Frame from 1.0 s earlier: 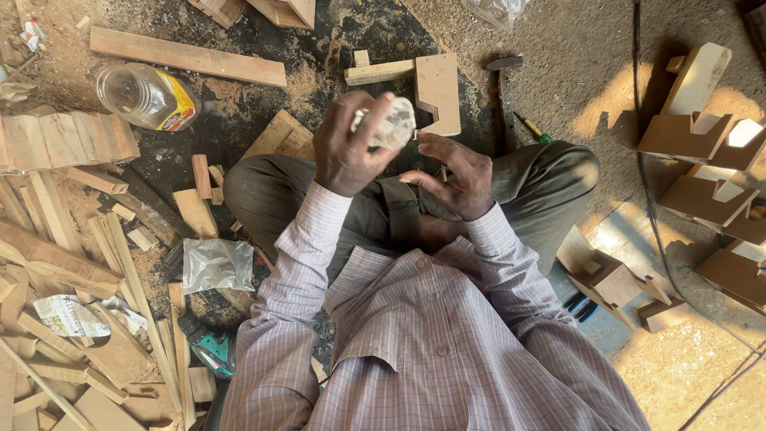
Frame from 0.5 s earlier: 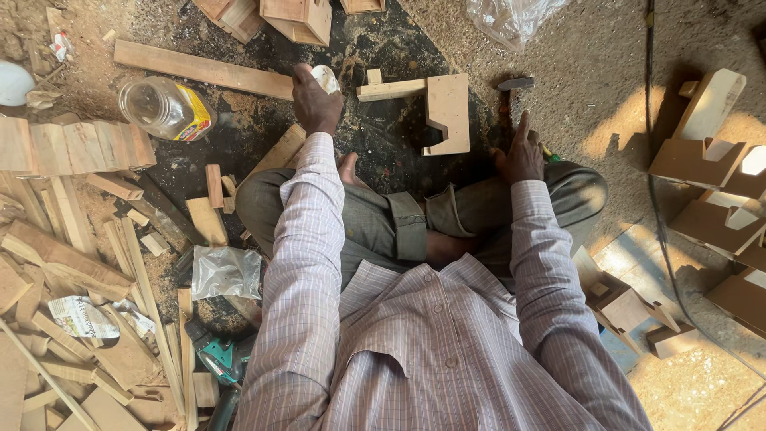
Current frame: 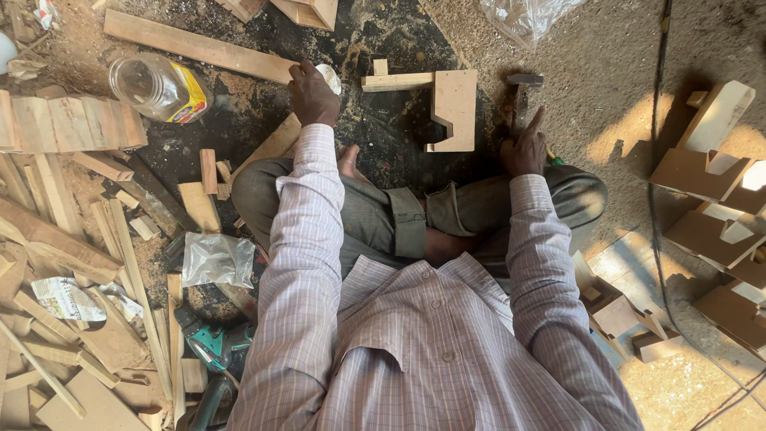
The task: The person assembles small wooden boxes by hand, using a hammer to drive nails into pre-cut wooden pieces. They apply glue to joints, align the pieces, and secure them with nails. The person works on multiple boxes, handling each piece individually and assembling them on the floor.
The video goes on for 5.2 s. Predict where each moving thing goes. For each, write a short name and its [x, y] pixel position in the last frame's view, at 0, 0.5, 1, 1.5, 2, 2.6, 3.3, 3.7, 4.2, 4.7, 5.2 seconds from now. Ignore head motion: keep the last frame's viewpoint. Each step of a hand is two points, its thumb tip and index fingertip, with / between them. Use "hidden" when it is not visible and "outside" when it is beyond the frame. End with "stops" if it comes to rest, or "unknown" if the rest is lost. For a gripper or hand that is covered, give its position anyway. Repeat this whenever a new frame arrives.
hammer with worn wooden handle: [522, 105] [532, 108] [558, 111] [549, 116] [553, 124] [549, 122] [549, 123] [545, 122] [545, 121] [540, 175] [542, 178]
left hand: [327, 84]/[304, 59] [309, 112]/[315, 115] [206, 244]/[199, 241] [260, 274]/[252, 275] [269, 248]/[252, 242] [250, 236]/[241, 233] [255, 226]/[242, 227] [250, 228]/[244, 227] [242, 220]/[237, 220] [348, 174]/[339, 171] [448, 148]/[450, 141]
right hand: [511, 140]/[554, 97] [522, 127]/[550, 110] [533, 128]/[556, 101] [531, 124]/[543, 114] [534, 126]/[546, 114] [530, 130]/[543, 119] [529, 130]/[544, 120] [525, 131]/[540, 123] [525, 142]/[539, 128] [517, 193]/[527, 178] [514, 203]/[516, 190]

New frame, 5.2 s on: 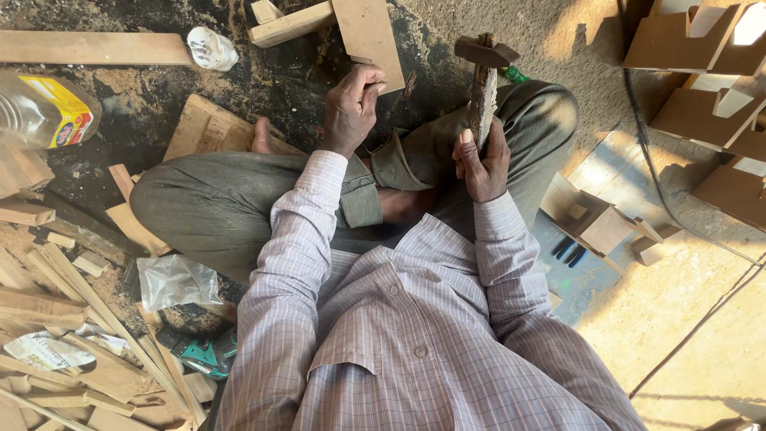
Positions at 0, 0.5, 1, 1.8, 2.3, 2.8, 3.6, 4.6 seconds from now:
hammer with worn wooden handle: [482, 93] [486, 87] [477, 90] [445, 95] [431, 99] [427, 102] stops
left hand: [380, 83]/[377, 75] [382, 83]/[373, 71] [382, 83]/[372, 70] [384, 85]/[375, 72] [389, 86]/[379, 73] [389, 87]/[378, 74] [394, 91]/[383, 73] [386, 90]/[376, 76]
right hand: [466, 131]/[469, 114] [476, 125]/[476, 103] [468, 128]/[478, 101] [444, 136]/[468, 95] [434, 141]/[452, 100] [432, 142]/[444, 102] [433, 141]/[445, 101] [431, 142]/[438, 100]

